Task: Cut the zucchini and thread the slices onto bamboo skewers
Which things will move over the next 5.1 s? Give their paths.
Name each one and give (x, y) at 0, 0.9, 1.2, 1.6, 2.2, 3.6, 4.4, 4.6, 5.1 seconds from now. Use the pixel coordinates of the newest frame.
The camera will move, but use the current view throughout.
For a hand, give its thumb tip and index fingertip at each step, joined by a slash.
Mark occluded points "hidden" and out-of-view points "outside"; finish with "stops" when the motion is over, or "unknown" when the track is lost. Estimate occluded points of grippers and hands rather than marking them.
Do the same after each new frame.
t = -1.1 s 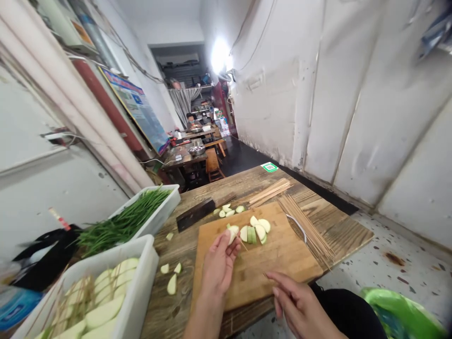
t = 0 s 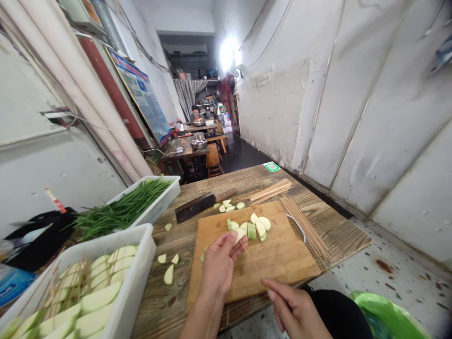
bamboo skewer: (254, 266) (255, 261) (255, 260) (259, 259) (270, 251) (294, 253) (294, 256) (296, 254) (265, 275)
half-moon zucchini slice: (240, 234) (247, 232) (248, 230) (251, 230) (271, 241) (294, 252) (294, 256) (296, 254) (273, 290)
half-moon zucchini slice: hidden hidden hidden hidden hidden (261, 230) (267, 240) (270, 241) (247, 244)
left hand: (237, 233)/(237, 231) (247, 231)/(247, 229) (248, 231)/(249, 229) (251, 231)/(252, 229) (272, 237)/(270, 238) (262, 240)/(265, 222) (269, 242)/(269, 236) (270, 245)/(273, 239) (249, 245)/(248, 236)
right hand: (269, 292)/(256, 283) (265, 290)/(253, 289) (265, 287)/(253, 283) (267, 282)/(256, 280) (272, 261)/(266, 275) (299, 265)/(293, 274) (299, 269)/(295, 281) (301, 268)/(295, 279) (283, 305)/(281, 322)

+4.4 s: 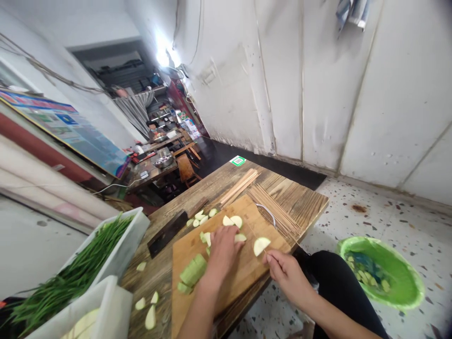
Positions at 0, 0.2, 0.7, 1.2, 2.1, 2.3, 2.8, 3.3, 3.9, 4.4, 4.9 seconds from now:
bamboo skewer: (261, 245) (262, 242) (235, 277) (233, 283) (235, 284) (235, 283) (235, 281) (236, 275) (238, 271) stops
half-moon zucchini slice: (261, 245) (262, 242) (245, 287) (245, 296) (247, 297) (248, 296) (248, 296) (246, 289) (247, 286) (247, 285) (245, 281)
half-moon zucchini slice: (240, 237) (241, 238) (216, 253) (210, 254) (212, 254) (213, 254) (216, 253) (219, 247) (222, 246) (224, 247) (231, 251)
left hand: (241, 240)/(241, 233) (241, 243)/(244, 235) (216, 254)/(217, 244) (206, 255)/(209, 249) (207, 254)/(213, 248) (208, 254)/(213, 248) (210, 249)/(215, 245) (215, 244)/(217, 241) (218, 244)/(219, 239) (221, 245)/(221, 242) (227, 248)/(228, 246)
right hand: (267, 255)/(266, 268) (267, 255)/(266, 266) (253, 299)/(255, 315) (253, 309)/(254, 324) (255, 311)/(254, 325) (256, 313)/(255, 327) (256, 314)/(254, 326) (253, 306)/(250, 316) (253, 304)/(249, 315) (251, 302)/(250, 312) (250, 295)/(248, 306)

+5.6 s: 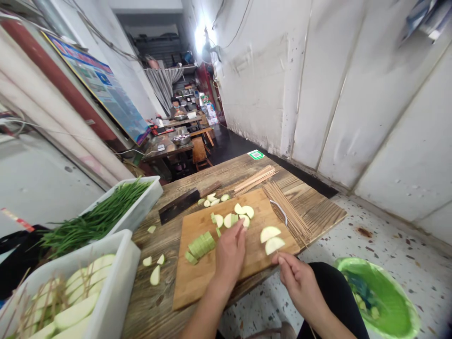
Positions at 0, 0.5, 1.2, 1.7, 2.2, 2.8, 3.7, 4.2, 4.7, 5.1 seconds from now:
bamboo skewer: (272, 239) (281, 240) (267, 250) (259, 260) (260, 261) (259, 263) (259, 261) (258, 258) (257, 249) (270, 233)
half-moon zucchini slice: (274, 245) (283, 245) (270, 257) (263, 267) (264, 269) (263, 270) (264, 269) (263, 267) (261, 254) (274, 243)
half-moon zucchini slice: (270, 233) (279, 234) (263, 245) (256, 255) (257, 256) (256, 257) (257, 256) (257, 254) (255, 244) (269, 231)
half-moon zucchini slice: (245, 220) (243, 218) (241, 215) (236, 223) (237, 224) (237, 224) (239, 226) (243, 228) (249, 232) (264, 220)
left hand: (248, 229)/(248, 222) (251, 224)/(255, 226) (242, 218)/(241, 209) (234, 221)/(234, 217) (235, 222)/(236, 218) (235, 221)/(236, 219) (237, 222)/(238, 220) (242, 224)/(242, 222) (249, 228)/(251, 227) (237, 207)/(236, 197)
right hand: (277, 259)/(273, 266) (289, 259)/(285, 267) (277, 271)/(273, 283) (272, 281)/(268, 295) (271, 282)/(267, 295) (272, 284)/(268, 297) (272, 283)/(268, 296) (269, 279)/(265, 292) (266, 268)/(262, 280) (278, 256)/(274, 266)

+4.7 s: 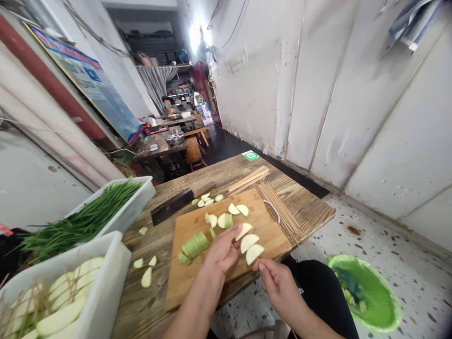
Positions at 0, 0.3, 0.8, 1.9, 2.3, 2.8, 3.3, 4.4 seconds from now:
bamboo skewer: (251, 247) (263, 231) (272, 234) (251, 247) (252, 248) (252, 248) (251, 243) (241, 226)
half-moon zucchini slice: (254, 252) (267, 241) (276, 243) (258, 260) (258, 261) (258, 261) (257, 256) (246, 238)
half-moon zucchini slice: (249, 242) (262, 230) (271, 232) (252, 247) (252, 248) (253, 248) (251, 244) (242, 226)
half-moon zucchini slice: (243, 231) (258, 218) (266, 221) (245, 234) (245, 236) (245, 235) (245, 231) (237, 214)
half-moon zucchini slice: (233, 209) (233, 209) hidden (234, 215) (235, 217) (237, 219) (239, 220) (232, 204)
left hand: (243, 227)/(245, 226) (231, 207)/(231, 197) (244, 213)/(249, 210) (229, 215)/(231, 211) (232, 215)/(233, 213) (234, 217)/(235, 214) (236, 216)/(239, 214) (234, 223)/(241, 218)
right hand: (259, 265)/(256, 277) (271, 253)/(267, 263) (280, 255)/(275, 265) (265, 275)/(260, 285) (267, 276)/(261, 286) (264, 273)/(260, 286) (264, 269)/(259, 282) (251, 254)/(246, 263)

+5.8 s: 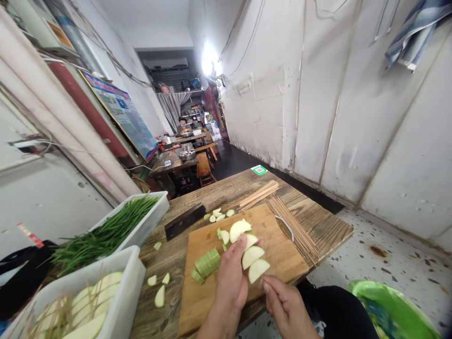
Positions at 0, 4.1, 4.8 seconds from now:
left hand: (249, 236)/(255, 239) (144, 268)/(140, 274) (254, 228)/(245, 226)
right hand: (264, 287)/(263, 303) (261, 295)/(259, 310) (297, 223)/(299, 218)

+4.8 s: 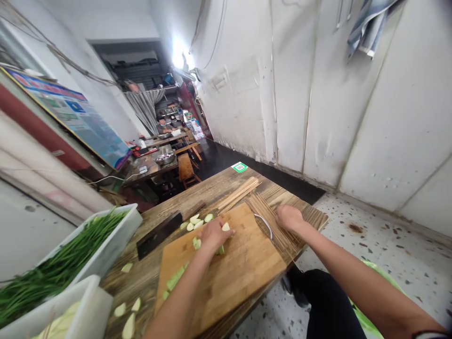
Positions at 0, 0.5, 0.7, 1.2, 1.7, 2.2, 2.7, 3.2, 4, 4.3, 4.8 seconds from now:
half-moon zucchini slice: (226, 227) (243, 237) (233, 237) (216, 244) (206, 251) (205, 255) (205, 257) (206, 258) (213, 256) (213, 253) (218, 256)
bamboo skewer: hidden hidden hidden (273, 226) (232, 283) (227, 278) (226, 281) (227, 281) (229, 278) stops
left hand: (234, 231)/(224, 229) (241, 240)/(243, 236) (234, 237)/(235, 232) (220, 247)/(222, 238) (207, 249)/(210, 241) (206, 250)/(207, 248) (206, 250)/(207, 249) (207, 251)/(208, 250) (214, 248)/(214, 250) (211, 245)/(221, 241) (220, 249)/(230, 248)
right hand: (277, 218)/(279, 213) (275, 217)/(276, 211) (277, 216)/(278, 212) (275, 226)/(272, 226) (241, 321)/(238, 298) (241, 304)/(230, 294) (241, 311)/(231, 298) (241, 311)/(231, 300) (237, 300)/(229, 299) (234, 300)/(227, 303) (234, 297)/(226, 297)

